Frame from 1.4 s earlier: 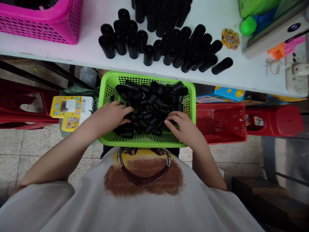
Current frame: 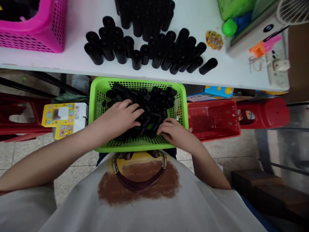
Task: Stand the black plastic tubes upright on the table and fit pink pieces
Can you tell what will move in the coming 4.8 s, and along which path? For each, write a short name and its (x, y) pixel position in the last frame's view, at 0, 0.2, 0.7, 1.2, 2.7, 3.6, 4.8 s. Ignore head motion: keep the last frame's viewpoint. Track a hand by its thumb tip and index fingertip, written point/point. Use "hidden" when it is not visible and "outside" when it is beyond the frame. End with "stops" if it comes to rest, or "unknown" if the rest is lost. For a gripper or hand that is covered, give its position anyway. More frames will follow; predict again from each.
black plastic tube: hidden (167, 128) (188, 120) (171, 125) (217, 63) stops
black plastic tube: hidden hidden hidden hidden hidden (162, 114) (177, 110)
black plastic tube: hidden hidden hidden hidden (139, 118) (139, 137) (132, 135)
left hand: (137, 121)/(142, 111) (161, 116)/(163, 114) (163, 121)/(167, 117) (164, 124)/(166, 116) (146, 108)/(145, 98) (151, 122)/(156, 119) (135, 104)/(145, 123)
right hand: (163, 132)/(156, 136) (169, 130)/(163, 126) (183, 124)/(184, 114) (165, 128)/(162, 118) (168, 110)/(163, 100) (163, 123)/(165, 104) (172, 113)/(172, 106)

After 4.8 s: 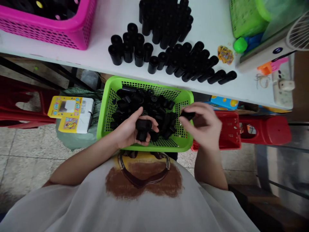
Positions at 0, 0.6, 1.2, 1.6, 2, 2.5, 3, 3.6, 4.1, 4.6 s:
black plastic tube: hidden hidden hidden (190, 109) (167, 131) (159, 136) (213, 72) hidden hidden hidden
black plastic tube: (142, 133) (133, 117) (143, 127) (140, 127) (147, 131) (146, 136) (143, 121) (146, 120) (148, 123) (152, 127)
left hand: (149, 104)/(155, 124) (147, 118)/(138, 113) (154, 134)/(152, 124) (153, 134)/(149, 121) (159, 138)/(158, 127) (160, 145)/(161, 132) (149, 127)/(139, 112) (143, 122)/(145, 114) (149, 126)/(149, 119) (155, 128)/(157, 122)
right hand: (182, 118)/(183, 110) (198, 92)/(201, 83) (170, 123)/(171, 117) (182, 116)/(182, 106) (165, 139)/(166, 125) (154, 150)/(158, 131) (198, 80)/(201, 67) (169, 117)/(166, 117) (171, 120)/(166, 117) (166, 133)/(165, 119)

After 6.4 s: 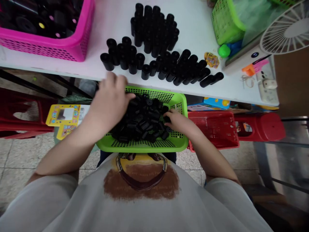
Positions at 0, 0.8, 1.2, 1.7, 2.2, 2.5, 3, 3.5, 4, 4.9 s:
black plastic tube: hidden (162, 121) (181, 106) (165, 118) (164, 122) (178, 111) (163, 114) (165, 112) (169, 123) (158, 125)
black plastic tube: hidden hidden hidden (152, 109) (150, 113) (154, 123) (148, 125) (151, 123) (150, 125) (140, 125)
right hand: (166, 123)/(162, 115) (160, 126)/(157, 121) (175, 108)/(178, 99) (164, 122)/(164, 111) (163, 126)/(161, 115) (181, 115)/(177, 100) (169, 118)/(163, 105) (174, 112)/(158, 103) (172, 132)/(173, 110) (154, 130)/(150, 120)

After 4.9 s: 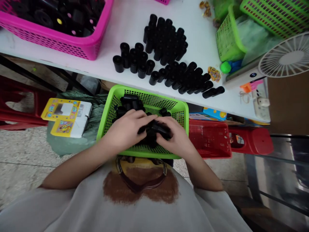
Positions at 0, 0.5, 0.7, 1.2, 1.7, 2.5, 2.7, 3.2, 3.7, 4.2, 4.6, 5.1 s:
black plastic tube: (161, 130) (181, 86) hidden hidden hidden hidden hidden hidden hidden hidden hidden hidden
black plastic tube: (144, 128) (133, 116) (141, 122) (169, 125) (151, 130) (174, 71) hidden hidden hidden hidden hidden hidden
black plastic tube: hidden hidden hidden hidden hidden hidden hidden hidden (163, 114) (163, 115) (165, 114) (157, 121)
black plastic tube: hidden hidden hidden hidden hidden hidden hidden hidden (140, 109) (136, 120) (133, 113) (141, 124)
left hand: (143, 128)/(155, 120) (139, 124)/(130, 104) (144, 131)/(135, 109) (156, 142)/(145, 118) (158, 143)/(147, 120) (139, 122)/(145, 110) (145, 121)/(153, 108) (151, 129)/(156, 121) (147, 86)/(142, 105) (147, 120)/(138, 115) (139, 100)/(138, 109) (146, 110)/(145, 119)
right hand: (157, 134)/(155, 124) (169, 89)/(172, 78) (157, 109)/(150, 99) (163, 135)/(164, 124) (150, 135)/(147, 128) (164, 81)/(160, 68) (165, 102)/(159, 96) (162, 118)/(160, 109) (160, 117)/(158, 113) (160, 118)/(158, 113) (160, 116)/(157, 110) (150, 127)/(152, 116)

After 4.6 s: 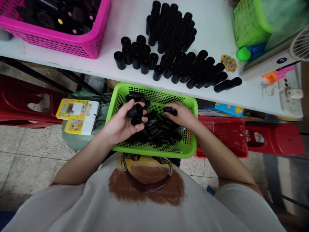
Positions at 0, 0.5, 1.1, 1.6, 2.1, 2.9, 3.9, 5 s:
cluster of upright black tubes: (170, 49) (170, 49) (170, 49) (170, 49) (170, 49) (170, 49) (168, 45) (172, 37)
black plastic tube: (170, 111) (160, 120) (168, 87) (165, 79) (165, 79) (165, 79) hidden hidden
black plastic tube: (135, 112) (143, 123) (139, 119) (145, 114) (153, 120) (149, 109) hidden hidden
black plastic tube: hidden hidden hidden (175, 106) (177, 116) hidden hidden hidden
left hand: (141, 98)/(141, 107) (148, 108)/(148, 118) (149, 126)/(139, 110) (149, 122)/(145, 109) (155, 128)/(151, 119) (144, 110)/(139, 99) (156, 87)/(137, 35) (157, 77)/(143, 19)
right hand: (165, 113)/(162, 107) (153, 126)/(156, 114) (165, 93)/(164, 80) (165, 107)/(171, 97) (181, 119)/(170, 103) (159, 129)/(163, 102) (160, 85)/(193, 45) (166, 80)/(200, 36)

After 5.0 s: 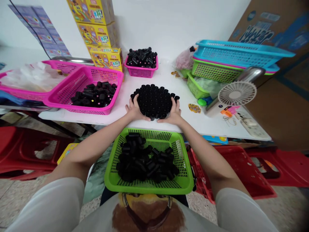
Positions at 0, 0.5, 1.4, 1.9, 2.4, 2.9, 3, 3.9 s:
black plastic tube: hidden hidden (147, 144) (158, 150) (163, 150) (160, 156) (161, 155) (169, 124)
black plastic tube: hidden hidden (135, 141) (142, 146) (141, 149) (136, 145) (135, 145) (124, 137)
left hand: (149, 121)/(138, 94) (152, 110)/(138, 94) (140, 144)/(137, 140) (141, 155)/(147, 148) (144, 155)/(144, 147) (144, 159)/(146, 159) (147, 158)/(150, 157) (134, 137)/(128, 130)
right hand: (156, 123)/(171, 98) (156, 116)/(171, 95) (147, 146)/(141, 143) (157, 153)/(158, 146) (165, 154)/(165, 144) (161, 159)/(160, 150) (163, 158)/(161, 147) (168, 125)/(164, 119)

